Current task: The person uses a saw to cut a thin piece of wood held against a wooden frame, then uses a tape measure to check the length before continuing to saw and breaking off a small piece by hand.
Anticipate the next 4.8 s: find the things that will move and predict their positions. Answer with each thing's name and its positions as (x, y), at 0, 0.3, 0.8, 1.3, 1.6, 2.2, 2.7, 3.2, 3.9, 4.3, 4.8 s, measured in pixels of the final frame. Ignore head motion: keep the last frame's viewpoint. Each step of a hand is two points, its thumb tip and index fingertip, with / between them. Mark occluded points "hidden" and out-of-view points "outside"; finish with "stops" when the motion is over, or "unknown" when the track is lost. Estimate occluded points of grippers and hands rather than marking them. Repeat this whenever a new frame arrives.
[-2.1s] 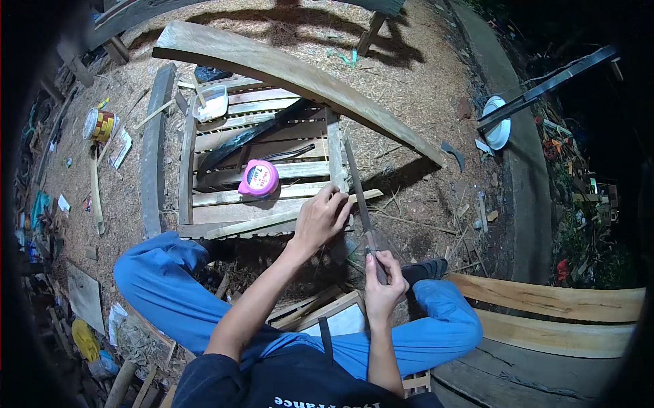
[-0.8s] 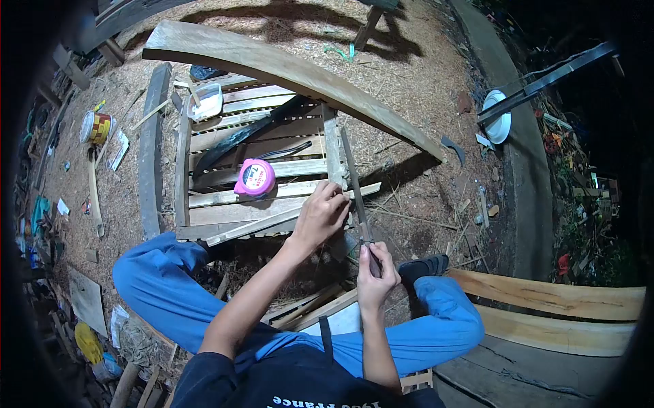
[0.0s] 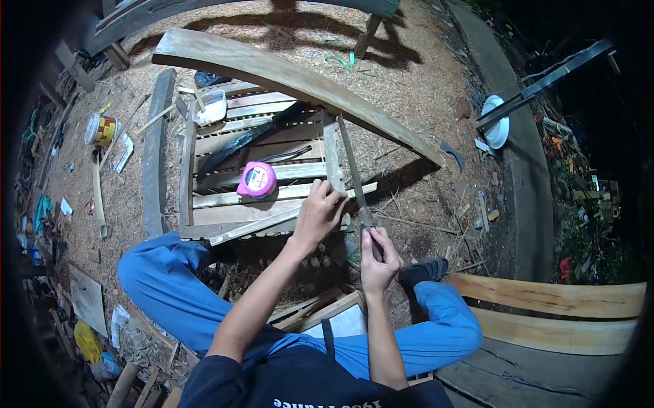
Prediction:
hand saw with brown handle: (359, 191) (355, 184) (355, 189) (374, 206) (356, 186) (356, 183) (353, 187) (363, 227) (358, 201) (362, 207) (365, 211)
right hand: (367, 233)/(372, 229) (361, 226)/(366, 222) (358, 234)/(364, 234) (378, 256)/(384, 251) (362, 231)/(366, 225) (362, 226)/(370, 217) (359, 231)/(364, 224) (370, 269)/(377, 263) (366, 242)/(370, 237) (368, 248)/(372, 244) (373, 249)/(377, 247)

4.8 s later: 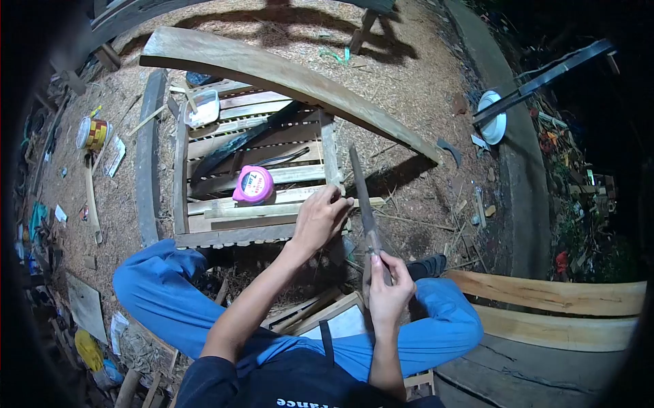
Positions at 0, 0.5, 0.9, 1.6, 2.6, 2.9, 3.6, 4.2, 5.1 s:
right hand: (376, 255)/(379, 252) (374, 243)/(378, 242) (375, 246)/(379, 244) (370, 242)/(374, 239) (376, 249)/(381, 246) (374, 246)/(379, 242) (374, 252)/(378, 249) stops

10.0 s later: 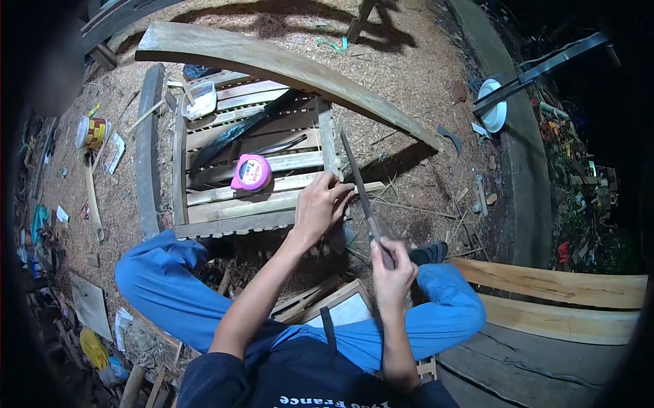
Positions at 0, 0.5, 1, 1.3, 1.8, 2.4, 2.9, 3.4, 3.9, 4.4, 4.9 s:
hand saw with brown handle: (365, 201) (366, 206) (362, 190) (364, 199) (361, 190) (367, 205) (361, 188) (365, 206) (365, 205) (361, 191) (364, 202)

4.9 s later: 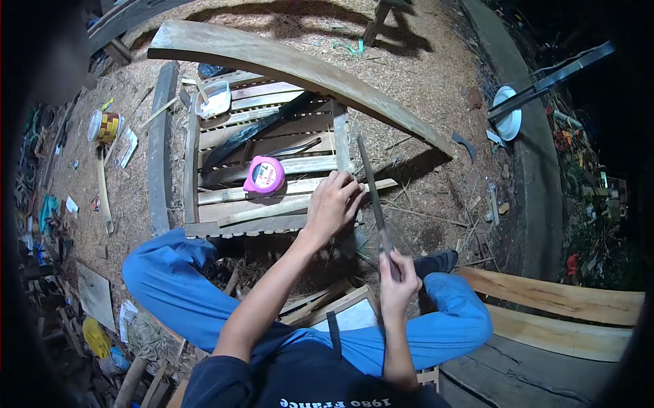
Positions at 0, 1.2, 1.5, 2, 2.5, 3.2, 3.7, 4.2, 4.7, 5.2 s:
hand saw with brown handle: (377, 209) (378, 215) (379, 217) (380, 217) (372, 201) (375, 198) (379, 214) (374, 196) (382, 228) (381, 219)
right hand: (381, 253)/(387, 251) (383, 256)/(392, 251) (384, 259)/(396, 245) (386, 265)/(397, 254) (380, 248)/(393, 236) (382, 245)/(393, 234) (383, 255)/(396, 242) (381, 246)/(392, 234) (386, 271)/(396, 260) (384, 262)/(396, 251)

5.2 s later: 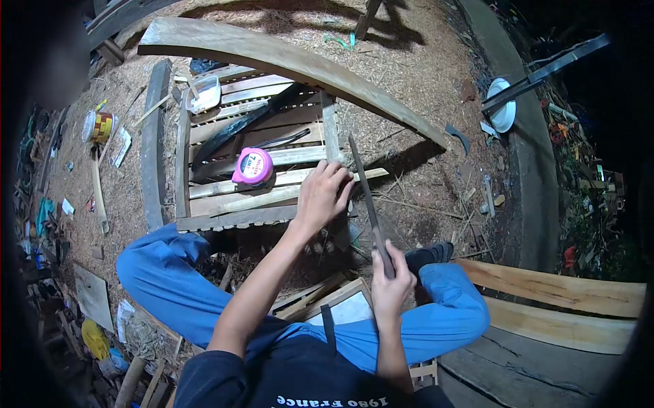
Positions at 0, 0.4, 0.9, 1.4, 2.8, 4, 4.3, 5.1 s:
hand saw with brown handle: (371, 208) (373, 209) (371, 206) (367, 195) (314, 159) stops
thin wooden strip: (297, 193) (299, 191) (299, 192) (298, 195) (211, 173) (265, 193) (261, 196) (258, 192)
left hand: (351, 183)/(347, 176) (351, 181)/(346, 176) (352, 182)/(346, 176) (352, 184)/(347, 179) (262, 175)/(272, 162) (316, 207)/(326, 194) (309, 214)/(319, 199) (308, 199)/(312, 187)
right hand: (376, 251)/(387, 240) (379, 255)/(389, 243) (376, 247)/(386, 236) (373, 243)/(384, 231) (315, 219)/(314, 204) (347, 208)/(350, 201) (335, 219)/(343, 216) (333, 201)/(337, 190)

